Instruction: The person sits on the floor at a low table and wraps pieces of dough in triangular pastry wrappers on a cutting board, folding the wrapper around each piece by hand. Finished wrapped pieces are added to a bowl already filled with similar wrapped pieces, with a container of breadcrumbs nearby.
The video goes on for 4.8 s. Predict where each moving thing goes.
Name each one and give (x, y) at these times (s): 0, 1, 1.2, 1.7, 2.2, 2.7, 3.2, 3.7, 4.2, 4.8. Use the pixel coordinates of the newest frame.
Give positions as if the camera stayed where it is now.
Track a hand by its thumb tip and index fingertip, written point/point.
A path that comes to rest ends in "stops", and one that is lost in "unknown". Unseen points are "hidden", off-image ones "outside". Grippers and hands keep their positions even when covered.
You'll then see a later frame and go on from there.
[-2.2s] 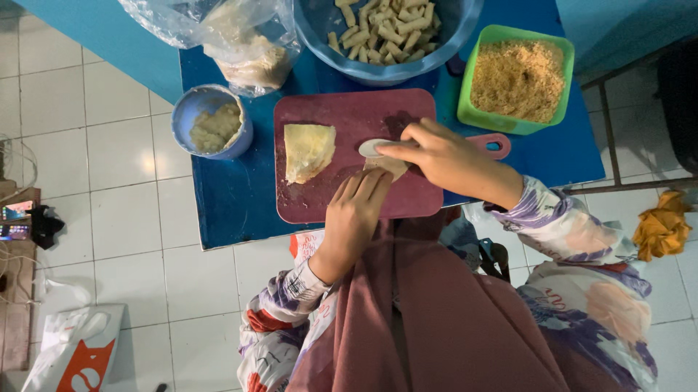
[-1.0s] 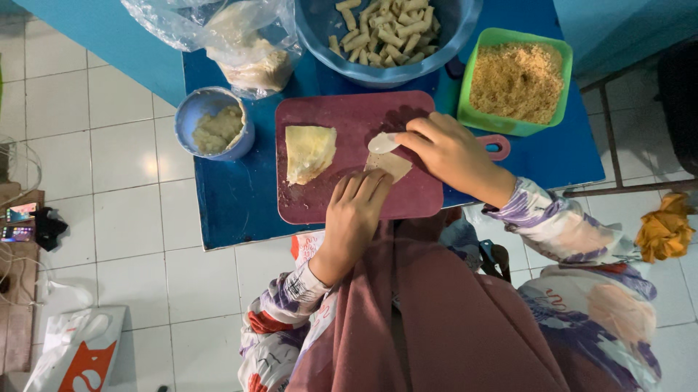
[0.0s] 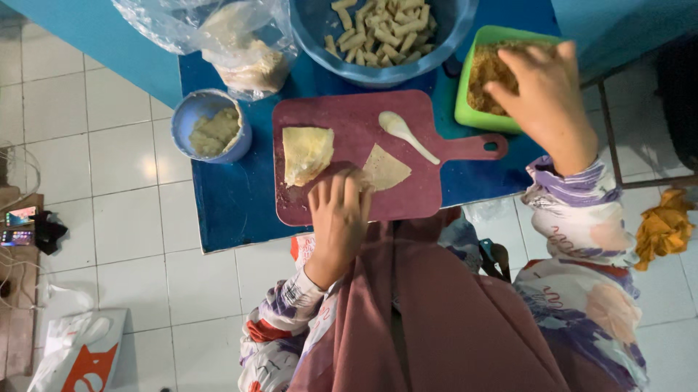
triangular pastry wrapper: (384, 170) (384, 170) (342, 179) (358, 149) (370, 156) (366, 155) (357, 152) stops
left hand: (369, 189)/(360, 180) (340, 188)/(335, 178) (343, 195)/(321, 174) (353, 174)/(331, 151) (356, 169)/(344, 147) (355, 170)/(348, 165) (355, 172)/(346, 163) (354, 169)/(341, 167) (353, 169)/(340, 164) (352, 192)/(351, 177)
right hand: (490, 87)/(501, 57) (433, 103)/(437, 106) (345, 181)/(344, 172) (362, 172)/(354, 160) (389, 159)/(394, 146) (386, 156)/(394, 142) (370, 170)/(373, 153) (372, 181)/(371, 163) (371, 182)/(367, 165) (374, 193)/(368, 168)

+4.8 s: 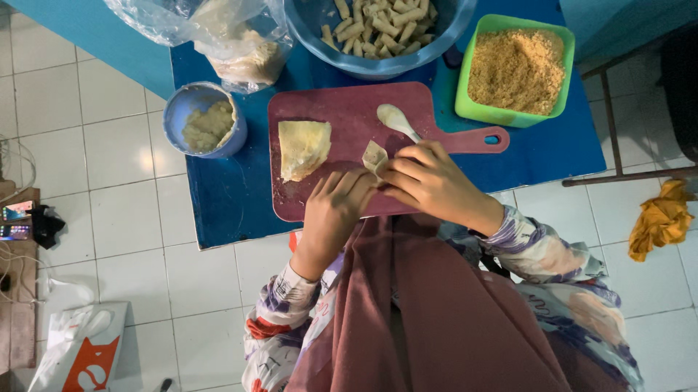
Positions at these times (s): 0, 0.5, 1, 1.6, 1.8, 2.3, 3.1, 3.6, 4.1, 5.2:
left hand: (371, 193)/(371, 181) (376, 165)/(372, 165) (380, 172)/(378, 168) (377, 162)/(376, 149) (380, 167)/(378, 149) (372, 169)/(375, 153) (369, 162)/(369, 140) (334, 142)/(329, 139) (334, 147)/(331, 145) (279, 129)/(273, 124)
right hand: (387, 193)/(383, 173) (389, 166)/(388, 159) (391, 172)/(392, 162) (391, 167)/(389, 157) (392, 167)/(388, 157) (393, 159)/(389, 148) (390, 160)/(385, 148) (381, 169)/(384, 162) (359, 153)/(348, 142) (354, 155)/(337, 147)

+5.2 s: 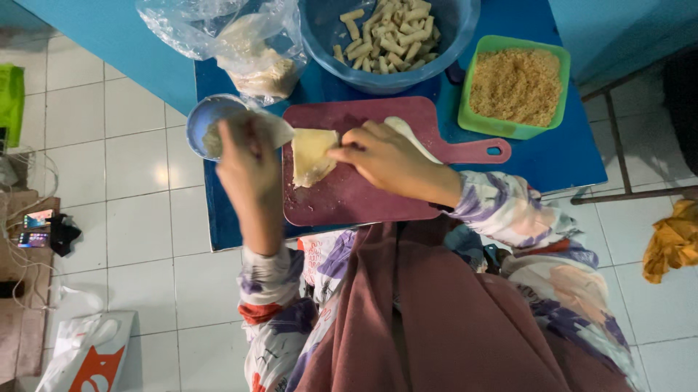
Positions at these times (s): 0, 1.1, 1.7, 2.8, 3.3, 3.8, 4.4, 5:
white plastic spoon: (409, 134) (409, 134) (409, 134) (409, 134) (400, 134) (385, 145) (378, 154) (381, 148)
triangular pastry wrapper: (270, 128) (377, 172) (378, 182) (375, 166) (385, 167) stops
triangular pastry wrapper: hidden (353, 151) (361, 170) (312, 141) (308, 150) stops
left hand: (260, 127)/(253, 120) (360, 173)/(359, 166) (363, 189)/(357, 165) (305, 138)/(301, 122) (372, 188)/(376, 175) stops
right hand: (355, 160)/(334, 150) (391, 189)/(388, 181) (393, 190)/(393, 183) (390, 180)/(389, 168) (404, 147)/(416, 135) (406, 155)/(399, 145) (396, 167)/(372, 149) (401, 160)/(373, 148)

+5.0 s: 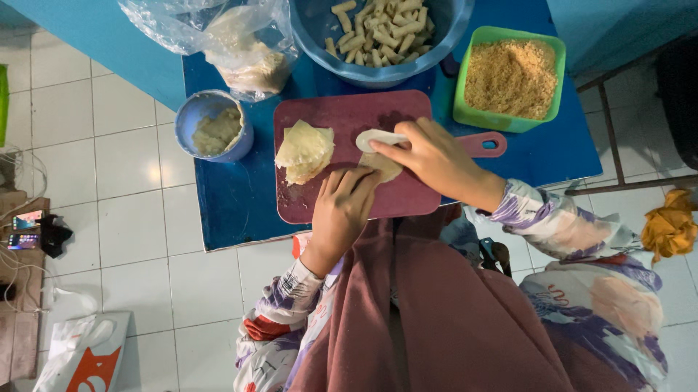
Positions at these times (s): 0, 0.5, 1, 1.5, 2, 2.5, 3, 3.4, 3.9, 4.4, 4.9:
white plastic spoon: (383, 140) (382, 143) (392, 116) (396, 137) (407, 110) (390, 124) stops
left hand: (372, 189)/(378, 173) (375, 191)/(379, 175) (376, 190)/(382, 173) (378, 190)/(382, 173) (378, 192)/(384, 176) (361, 182)/(353, 171) (362, 177)/(355, 177) (365, 181)/(364, 176) (376, 183)/(358, 160) (366, 180)/(356, 161) (367, 175)/(361, 170)
right hand: (402, 154)/(373, 142) (401, 159)/(375, 143) (418, 131)/(401, 114) (401, 136)/(415, 136) (422, 121)/(424, 116) (476, 104)/(480, 109) (484, 93)/(486, 91) (478, 82)/(487, 88) (374, 180)/(366, 166) (382, 172)/(383, 162) (394, 167)/(399, 156)

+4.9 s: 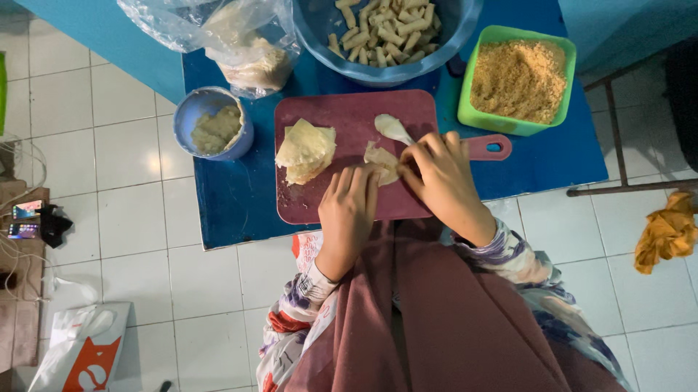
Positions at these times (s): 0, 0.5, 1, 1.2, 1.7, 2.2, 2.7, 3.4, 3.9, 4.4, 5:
triangular pastry wrapper: (381, 163) (374, 163) (374, 163) (374, 163) (373, 161) (368, 161) (369, 158) (366, 161) (367, 152) (364, 148) (354, 140)
left hand: (374, 177)/(369, 172) (374, 178)/(369, 169) (374, 179)/(366, 172) (378, 187)/(371, 182) (368, 174)/(365, 171) (363, 169)/(358, 163) (369, 172)/(366, 165) (364, 172)/(363, 154) (355, 174)/(360, 153) (354, 167)/(355, 147) (338, 168)/(338, 137)
right hand: (400, 169)/(405, 159) (391, 170)/(390, 160) (391, 178)/(381, 168) (397, 184)/(383, 175) (386, 177)/(380, 169) (382, 174)/(373, 158) (383, 172)/(381, 158) (381, 175)/(374, 158) (379, 160)/(377, 146) (381, 156)/(374, 142) (369, 145)/(357, 131)

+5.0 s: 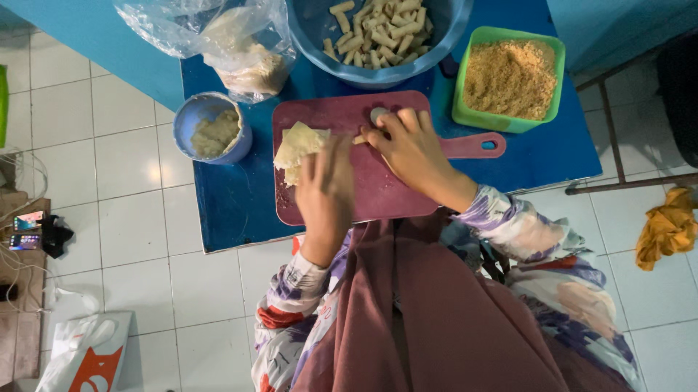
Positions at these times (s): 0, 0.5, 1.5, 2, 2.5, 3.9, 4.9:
white plastic spoon: (380, 114) (380, 114) (380, 114) (380, 114) (380, 114) (394, 138) (380, 153)
triangular pastry wrapper: (361, 138) (370, 83) hidden hidden hidden hidden hidden
triangular pastry wrapper: hidden hidden (371, 152) (372, 155) (395, 140) (386, 166) (381, 171)
triangular pastry wrapper: (299, 144) (297, 149) (363, 149) (359, 148) (365, 157) (307, 152) (307, 152)
left hand: (343, 166)/(344, 134) (299, 157)/(289, 146) (371, 170)/(351, 136) (365, 165)/(343, 131) (348, 162)/(333, 140) (378, 192)/(380, 175) (378, 193)/(381, 175)
right hand: (376, 144)/(364, 130) (388, 86)/(395, 77) (383, 152)/(378, 141) (382, 154)/(378, 143) (409, 134)/(404, 133) (399, 150)/(409, 139) (402, 162)/(380, 148)

